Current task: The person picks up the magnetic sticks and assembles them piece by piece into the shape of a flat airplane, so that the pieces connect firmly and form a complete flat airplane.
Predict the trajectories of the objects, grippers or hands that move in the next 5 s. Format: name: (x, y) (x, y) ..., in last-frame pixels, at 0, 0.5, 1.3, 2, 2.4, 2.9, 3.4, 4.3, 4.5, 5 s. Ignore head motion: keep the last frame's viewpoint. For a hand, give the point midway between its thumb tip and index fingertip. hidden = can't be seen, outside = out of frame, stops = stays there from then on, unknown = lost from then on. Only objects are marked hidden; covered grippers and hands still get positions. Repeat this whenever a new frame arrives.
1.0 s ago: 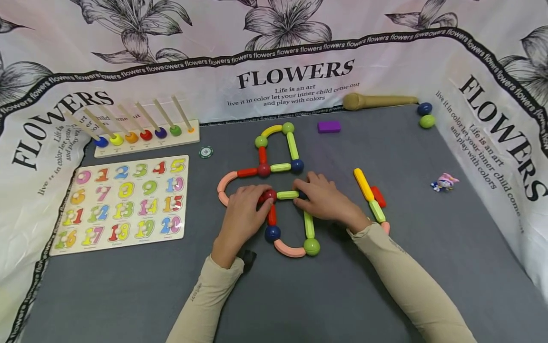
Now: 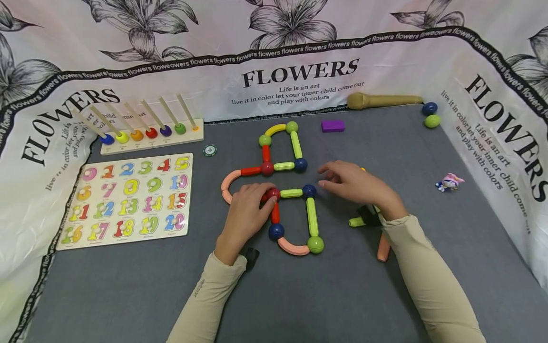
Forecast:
long yellow magnetic stick: (364, 171) (369, 185) (366, 179) (370, 171) (359, 169) (327, 169) stops
right hand: (322, 179) (364, 171) (364, 170) (375, 171) (364, 172) (333, 170) (334, 167) (364, 161) (376, 182) (382, 224)

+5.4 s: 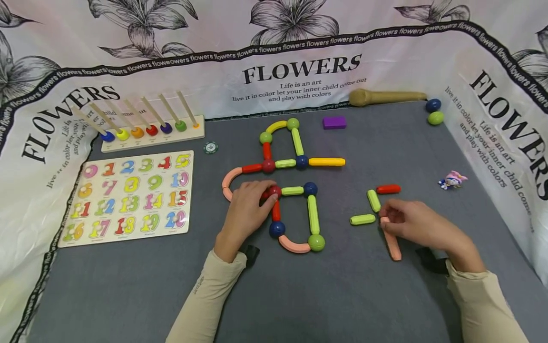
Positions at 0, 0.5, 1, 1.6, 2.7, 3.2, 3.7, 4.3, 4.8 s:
straight pink magnetic stick: (390, 239) (354, 194) (333, 179) stops
green magnetic ball: (436, 118) (436, 118) (436, 118) (436, 118) (436, 118) (436, 118) (411, 130) (385, 142) (357, 163)
right hand: (381, 220) (365, 183) (348, 169) (346, 162) (347, 161) (396, 120) unknown

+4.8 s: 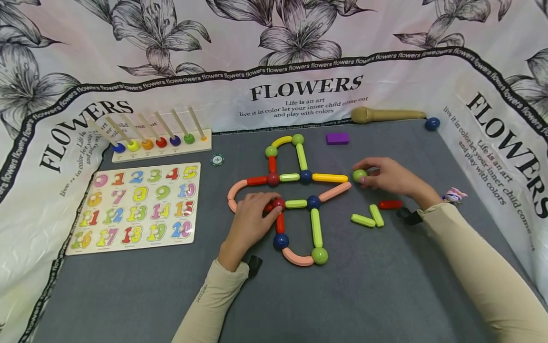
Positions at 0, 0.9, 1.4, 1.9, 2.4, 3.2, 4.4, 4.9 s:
short green magnetic stick: (377, 215) (377, 215) (377, 215) (377, 215) (377, 215) (377, 215) (372, 170) (365, 174)
right hand: (359, 175) (354, 181) (352, 186) (351, 187) (355, 184) (373, 189) (377, 165) (370, 169)

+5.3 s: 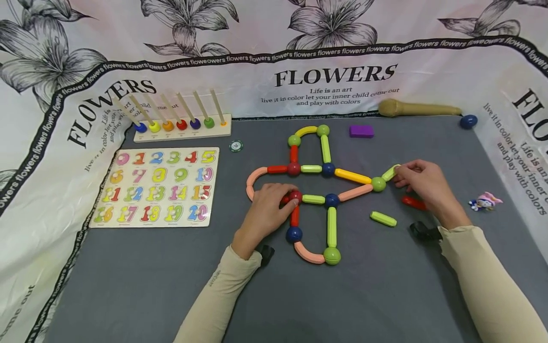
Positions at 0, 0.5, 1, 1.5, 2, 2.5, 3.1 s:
short green magnetic stick: (384, 219) (384, 219) (383, 219) (391, 205) (399, 190) stops
right hand: (397, 168) (401, 169) (390, 210) (391, 210) (401, 194) (400, 190) (410, 191)

